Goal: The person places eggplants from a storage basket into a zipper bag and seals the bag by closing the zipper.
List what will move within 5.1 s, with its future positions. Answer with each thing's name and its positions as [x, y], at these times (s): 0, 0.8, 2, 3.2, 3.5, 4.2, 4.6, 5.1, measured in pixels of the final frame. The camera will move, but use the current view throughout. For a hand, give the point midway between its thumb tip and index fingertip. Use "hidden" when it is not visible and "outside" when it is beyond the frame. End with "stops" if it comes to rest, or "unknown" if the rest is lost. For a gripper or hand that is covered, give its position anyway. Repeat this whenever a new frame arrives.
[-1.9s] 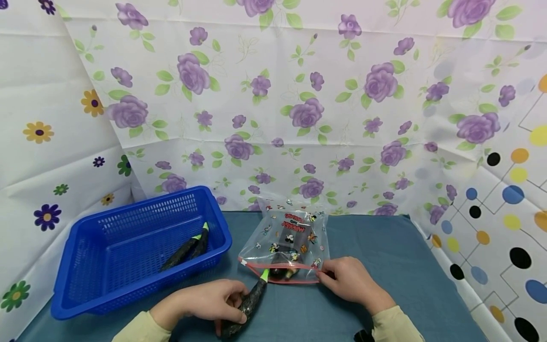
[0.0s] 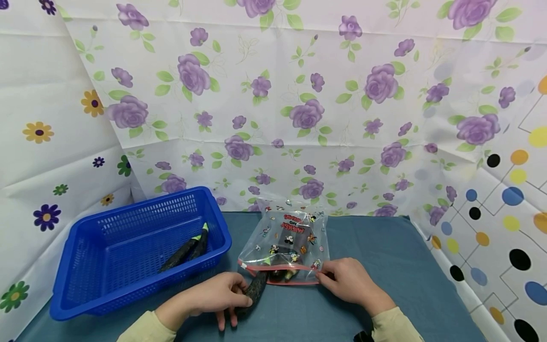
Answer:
dark eggplant with green stem: [255, 287] [258, 282] [260, 277] [263, 274] [264, 272] [266, 267] [267, 265] [269, 262]
left hand: [250, 295] [251, 292] [250, 292] [253, 290] [255, 289] [258, 287] stops

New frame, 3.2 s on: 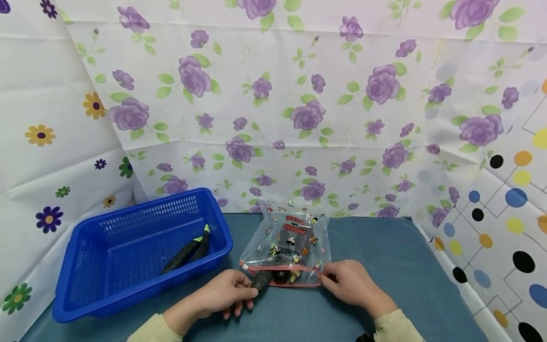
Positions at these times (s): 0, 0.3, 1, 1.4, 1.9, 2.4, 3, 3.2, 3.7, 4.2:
dark eggplant with green stem: [264, 276] [265, 273] [267, 268] [269, 266] stops
left hand: [254, 292] [256, 291] [259, 288] [261, 286] [260, 284] [260, 278] [253, 257] [246, 248] [233, 232] [216, 215]

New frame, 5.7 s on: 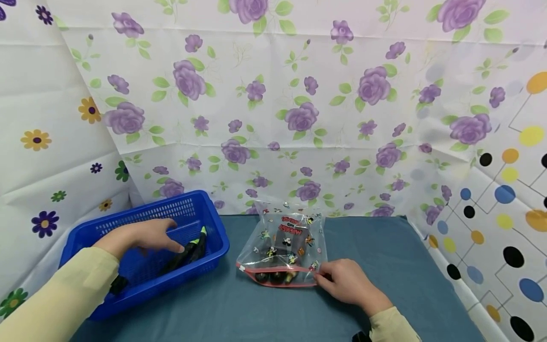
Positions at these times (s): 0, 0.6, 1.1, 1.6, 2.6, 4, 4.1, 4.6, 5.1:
dark eggplant with green stem: [179, 258] [179, 258] [178, 258] [176, 256] [172, 252] [194, 227] [195, 227] [209, 224] [223, 227]
left hand: [181, 235] [183, 245] [180, 253] unknown

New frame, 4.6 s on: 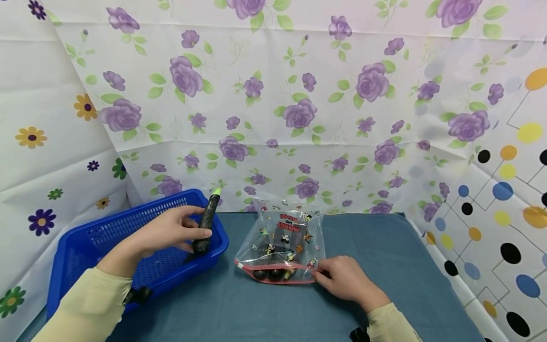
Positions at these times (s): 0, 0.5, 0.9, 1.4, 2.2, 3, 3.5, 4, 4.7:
dark eggplant with green stem: [207, 222] [220, 224] [229, 230] [235, 235] [250, 246] [266, 268] [274, 281] [280, 291] [284, 302]
left hand: [207, 220] [220, 221] [229, 226] [234, 230] [248, 242] [264, 263] [273, 277] [279, 289] [282, 299]

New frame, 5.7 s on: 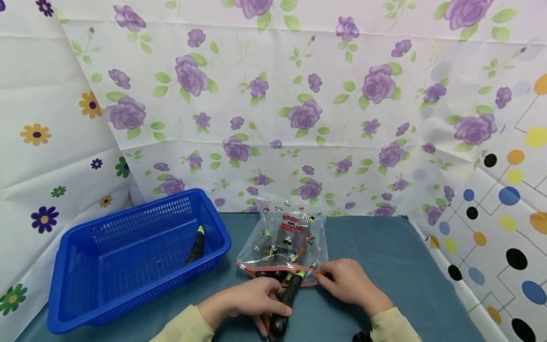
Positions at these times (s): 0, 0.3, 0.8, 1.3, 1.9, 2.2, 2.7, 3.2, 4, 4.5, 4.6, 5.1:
dark eggplant with green stem: [287, 303] [289, 300] [289, 299] [290, 297] [292, 293] [292, 291] [293, 288] [295, 285] [294, 283] [295, 281] stops

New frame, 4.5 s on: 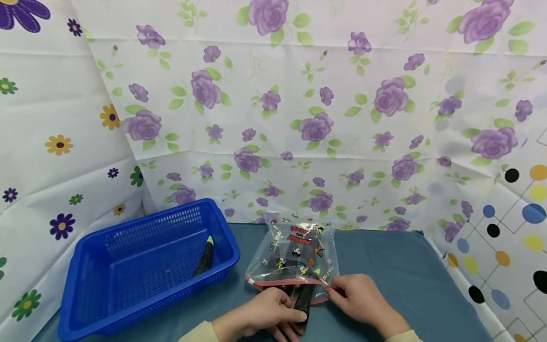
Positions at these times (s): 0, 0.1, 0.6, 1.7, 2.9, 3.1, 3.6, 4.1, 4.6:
dark eggplant with green stem: [304, 295] [305, 295] [306, 292] [309, 286] [311, 278] stops
left hand: [300, 313] [301, 313] [302, 310] [304, 308] [309, 301] [309, 301] [308, 298] [308, 301] [303, 303]

